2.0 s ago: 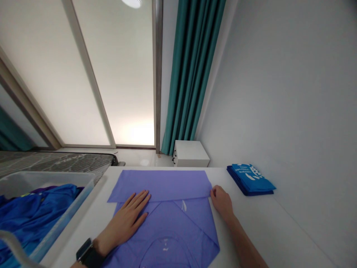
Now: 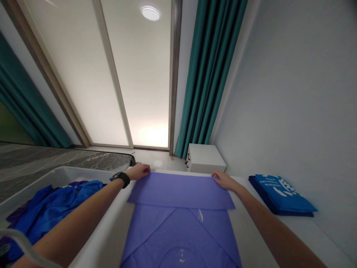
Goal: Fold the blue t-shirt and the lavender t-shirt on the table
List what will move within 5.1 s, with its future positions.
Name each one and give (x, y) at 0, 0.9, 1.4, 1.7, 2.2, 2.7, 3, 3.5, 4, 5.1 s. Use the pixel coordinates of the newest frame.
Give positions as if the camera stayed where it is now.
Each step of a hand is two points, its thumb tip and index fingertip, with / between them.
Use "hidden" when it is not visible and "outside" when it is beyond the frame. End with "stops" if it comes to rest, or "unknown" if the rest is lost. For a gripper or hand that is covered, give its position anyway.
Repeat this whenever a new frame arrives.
lavender t-shirt: (182, 216) (182, 215) (183, 217) (182, 230) (182, 235) (182, 224) (181, 228) (181, 226) (180, 227) (179, 221)
left hand: (147, 173)/(149, 174) (147, 170)/(149, 172) (143, 172)/(143, 174) (133, 192)/(133, 194) (125, 254)/(132, 243) (129, 225)/(134, 219) (127, 245)/(130, 241) (125, 246)/(129, 240) (137, 239)/(145, 222) (173, 214)/(174, 199)
right hand: (216, 179)/(211, 178) (216, 176)/(214, 176) (226, 183)/(224, 183) (236, 205)/(234, 205) (241, 255)/(235, 250) (235, 225)/(229, 220) (238, 247)/(232, 243) (238, 250)/(229, 244) (234, 239)/(225, 223) (184, 216)/(185, 199)

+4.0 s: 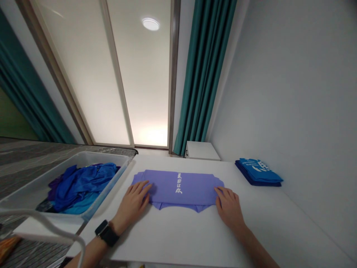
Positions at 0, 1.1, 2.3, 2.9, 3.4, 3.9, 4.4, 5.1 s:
lavender t-shirt: (178, 190) (178, 189) (187, 190) (188, 190) (188, 190) (185, 190) (178, 190) (179, 192)
left hand: (148, 195)/(153, 186) (173, 184)/(174, 175) (146, 177)/(149, 178) (147, 179)/(145, 183) (147, 176)/(149, 172) (166, 188)/(164, 175) (170, 185)/(168, 174) (182, 188)/(182, 177)
right hand: (218, 197)/(213, 188) (182, 185)/(182, 175) (191, 186)/(190, 176) unknown

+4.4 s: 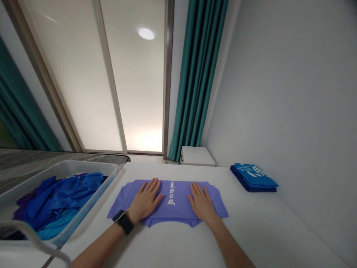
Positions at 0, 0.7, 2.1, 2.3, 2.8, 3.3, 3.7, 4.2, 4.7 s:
lavender t-shirt: (171, 201) (173, 203) (173, 202) (168, 200) (169, 200) (169, 201) (171, 188) (173, 178) (173, 178)
left hand: (162, 195)/(161, 182) (175, 198)/(175, 186) (184, 184)/(187, 182) (161, 183)/(166, 182) (140, 181)/(144, 181) (134, 185)/(139, 184) (138, 173)/(140, 174) (138, 183)/(143, 182) (162, 184)/(165, 175)
right hand: (190, 195)/(191, 185) (206, 189)/(205, 183) (208, 186)/(206, 185) (211, 183)/(208, 181) (203, 185)/(197, 181) (204, 185)/(200, 184) (205, 174)/(203, 176) (211, 186)/(204, 182) (188, 183)/(185, 177)

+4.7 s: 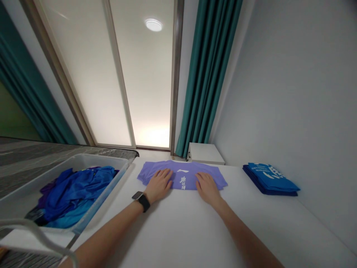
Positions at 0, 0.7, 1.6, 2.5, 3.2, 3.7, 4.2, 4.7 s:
lavender t-shirt: (182, 176) (182, 176) (186, 195) (201, 198) stops
left hand: (171, 181)/(174, 173) (180, 177)/(181, 170) (178, 193)/(180, 182) (150, 200)/(157, 195) (150, 205)/(152, 208) (155, 202)/(154, 206) (154, 201)/(156, 203) (150, 188)/(154, 178)
right hand: (198, 181)/(195, 175) (182, 177)/(181, 169) (189, 194)/(187, 183) (187, 190)/(183, 184) (170, 176)/(170, 177) (169, 176)/(169, 177) (169, 185)/(167, 176) (164, 200)/(163, 187)

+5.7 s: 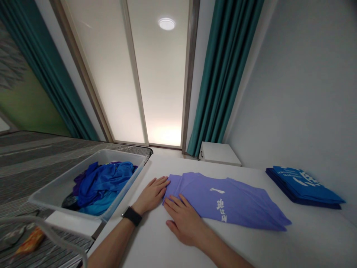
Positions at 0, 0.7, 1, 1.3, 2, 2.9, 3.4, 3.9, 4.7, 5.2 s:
lavender t-shirt: (220, 199) (220, 200) (220, 200) (219, 200) (221, 200) (214, 201) (212, 200) (210, 199) (197, 200) (190, 199)
left hand: (165, 188)/(171, 181) (167, 187)/(172, 178) (165, 185)/(170, 176) (165, 189)/(171, 183) (166, 187)/(169, 176) (178, 204)/(181, 188) (172, 196)/(171, 181) (168, 194)/(168, 181) (190, 205)/(191, 189) (194, 199)/(199, 190)
right hand: (165, 223)/(161, 204) (160, 234)/(154, 213) (172, 211)/(166, 198) (163, 223)/(159, 205) (196, 192)/(190, 184) (193, 195)/(190, 185) (191, 198)/(189, 185) (194, 197)/(192, 185) (204, 203)/(199, 191) (232, 199)/(220, 190)

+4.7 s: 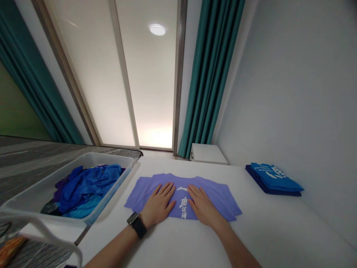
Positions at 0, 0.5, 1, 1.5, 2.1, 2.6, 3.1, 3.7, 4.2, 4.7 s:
lavender t-shirt: (183, 197) (177, 197) (174, 194) (174, 195) (170, 195) (172, 196) stops
left hand: (176, 202)/(177, 188) (180, 196)/(185, 188) (219, 197)/(223, 197) (215, 193)/(219, 191) (206, 180)/(205, 180) (206, 177)/(206, 177) (219, 198)/(219, 185) (218, 204)/(217, 190) (218, 205)/(217, 191) (227, 185)/(228, 184)
right hand: (189, 200)/(186, 189) (214, 194)/(205, 186) (229, 206)/(222, 206) (223, 208)/(224, 214) (224, 209)/(225, 213) (227, 204)/(228, 208) (233, 205)/(229, 197) (225, 186)/(227, 193) (227, 185)/(228, 190) (235, 201)/(237, 208)

